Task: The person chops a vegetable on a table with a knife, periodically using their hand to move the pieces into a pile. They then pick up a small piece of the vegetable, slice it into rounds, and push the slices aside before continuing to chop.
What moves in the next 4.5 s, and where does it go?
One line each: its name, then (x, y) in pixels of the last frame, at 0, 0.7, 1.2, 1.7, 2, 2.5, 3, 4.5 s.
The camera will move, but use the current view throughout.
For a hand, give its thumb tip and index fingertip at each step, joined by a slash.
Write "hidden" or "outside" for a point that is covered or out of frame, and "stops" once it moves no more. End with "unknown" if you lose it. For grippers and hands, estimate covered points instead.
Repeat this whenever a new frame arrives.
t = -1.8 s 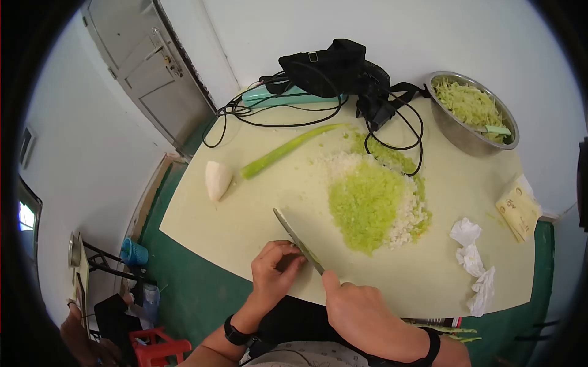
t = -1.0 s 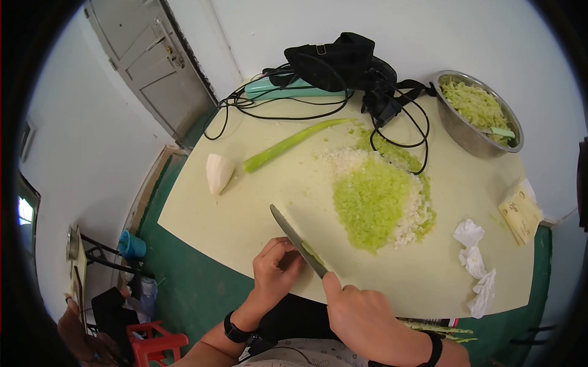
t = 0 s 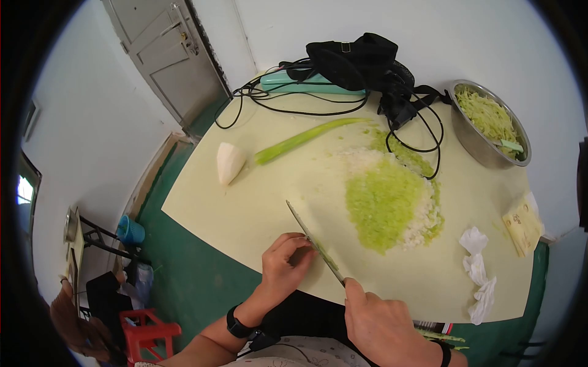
right hand: (352, 303)/(356, 293) (350, 309)/(351, 287) (344, 294)/(349, 288) (348, 304)/(353, 294) (343, 298)/(348, 291) (346, 302)/(351, 295) (342, 299)/(349, 295) (343, 310)/(352, 302)

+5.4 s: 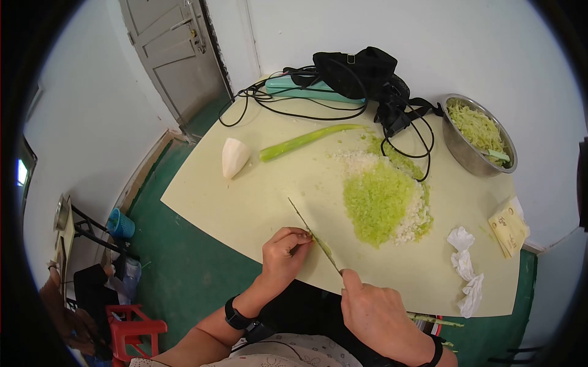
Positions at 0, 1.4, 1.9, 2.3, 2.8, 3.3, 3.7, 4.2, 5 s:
black kitchen knife: (324, 250) (322, 246) (331, 243) (344, 239) (335, 246) (338, 240) (341, 245) (353, 238) (385, 236)
round green vegetable end piece: (309, 236) (311, 239) (312, 238) (318, 235) (298, 229) (304, 238) hidden hidden hidden
small stack of green vegetable slices: (327, 237) (327, 237) (327, 237) (327, 237) (327, 237) (327, 237) hidden hidden (341, 248)
left hand: (306, 242)/(308, 238) (306, 242)/(307, 238) (310, 242)/(310, 237) (315, 241)/(316, 234) (296, 233)/(297, 226) (292, 217)/(279, 198) (270, 185)/(340, 200) (271, 190)/(323, 203) (339, 251)/(346, 218)
right hand: (345, 295)/(352, 286) (339, 291)/(348, 283) (344, 286)/(351, 278) (359, 282)/(365, 275) (348, 287)/(353, 272) (350, 285)/(357, 267) (356, 275)/(351, 272) (365, 263)/(362, 262) (390, 264)/(388, 263)

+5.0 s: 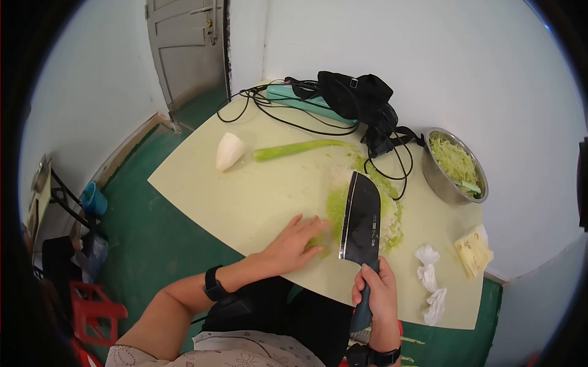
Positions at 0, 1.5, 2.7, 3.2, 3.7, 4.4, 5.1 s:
black kitchen knife: (362, 240) (364, 250) (367, 250) (366, 248) (364, 249) (386, 251) (373, 242)
round green vegetable end piece: hidden (315, 237) hidden (312, 238) (287, 225) (256, 206) (256, 206)
small stack of green vegetable slices: (321, 248) (324, 251) (324, 251) (324, 251) (324, 251) (312, 245) (300, 238)
left hand: (317, 251)/(328, 222) (312, 239)/(311, 233) (323, 246)/(325, 243) (307, 247)/(319, 235) (272, 213)/(281, 208) (326, 261)/(329, 253) (306, 242)/(311, 226)
right hand: (364, 265)/(362, 265) (364, 277)/(361, 272) (365, 277)/(363, 274) (365, 277)/(363, 270) (362, 277)/(361, 272) (379, 276)/(381, 270) (366, 268)/(367, 265)

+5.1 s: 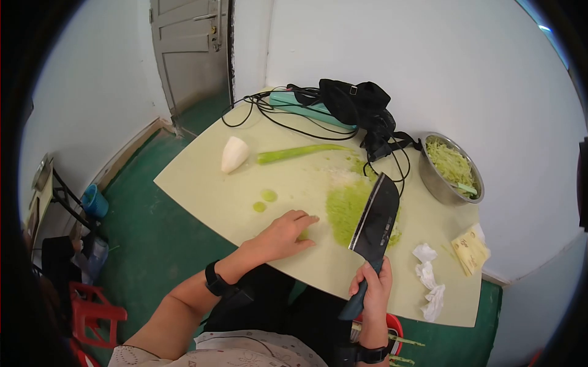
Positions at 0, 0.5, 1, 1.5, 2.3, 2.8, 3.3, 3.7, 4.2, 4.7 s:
black kitchen knife: (372, 239) (320, 234) (315, 235) (314, 233) (309, 231) (308, 229) (313, 227) (308, 230) stops
left hand: (309, 239)/(313, 224) (297, 240)/(302, 231) stops
right hand: (366, 263)/(367, 260) (332, 269)/(337, 261) (328, 274)/(331, 265) (328, 276)/(330, 265) (323, 276)/(325, 258) (324, 270)/(326, 253) (325, 263)/(328, 252) (325, 269)/(325, 258) (324, 262)/(326, 255) (320, 263)/(322, 255)

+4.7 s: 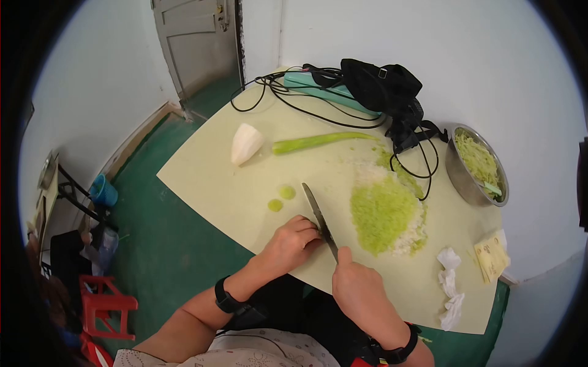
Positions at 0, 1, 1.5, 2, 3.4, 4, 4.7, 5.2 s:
right hand: (342, 274)/(344, 265) (344, 265)/(349, 260) (338, 274)/(340, 265) (337, 273)/(341, 267) (333, 265)/(342, 260) (339, 264)/(347, 263) (334, 271)/(341, 268) (332, 272)/(338, 268)

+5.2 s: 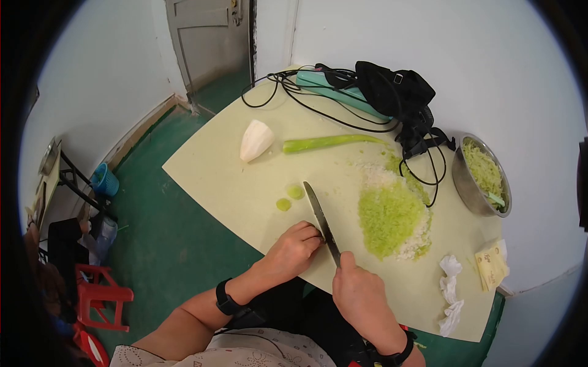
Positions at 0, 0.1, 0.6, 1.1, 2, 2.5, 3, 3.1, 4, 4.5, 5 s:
black kitchen knife: (329, 239) (327, 236) (343, 241) (370, 238) (330, 264) (331, 264) (376, 284) (379, 285) (368, 270) (354, 262) (357, 256)
left hand: (317, 248)/(320, 243) (317, 248)/(322, 244) (320, 247)/(325, 241) (325, 240)/(341, 230) (321, 250)/(341, 248) (329, 246)/(333, 245) (315, 236)/(338, 226) (320, 245)/(348, 235) (335, 243)/(342, 225) (323, 248)/(332, 224) (318, 231)/(330, 221)
right hand: (340, 275)/(346, 270) (338, 275)/(342, 269) (348, 269)/(357, 262) (371, 262)/(377, 257) (348, 293)/(350, 292) (349, 294)/(351, 294) (381, 321)/(389, 311) (380, 320)/(388, 314) (369, 299)/(378, 293) (354, 294)/(363, 288) (358, 286)/(367, 283)

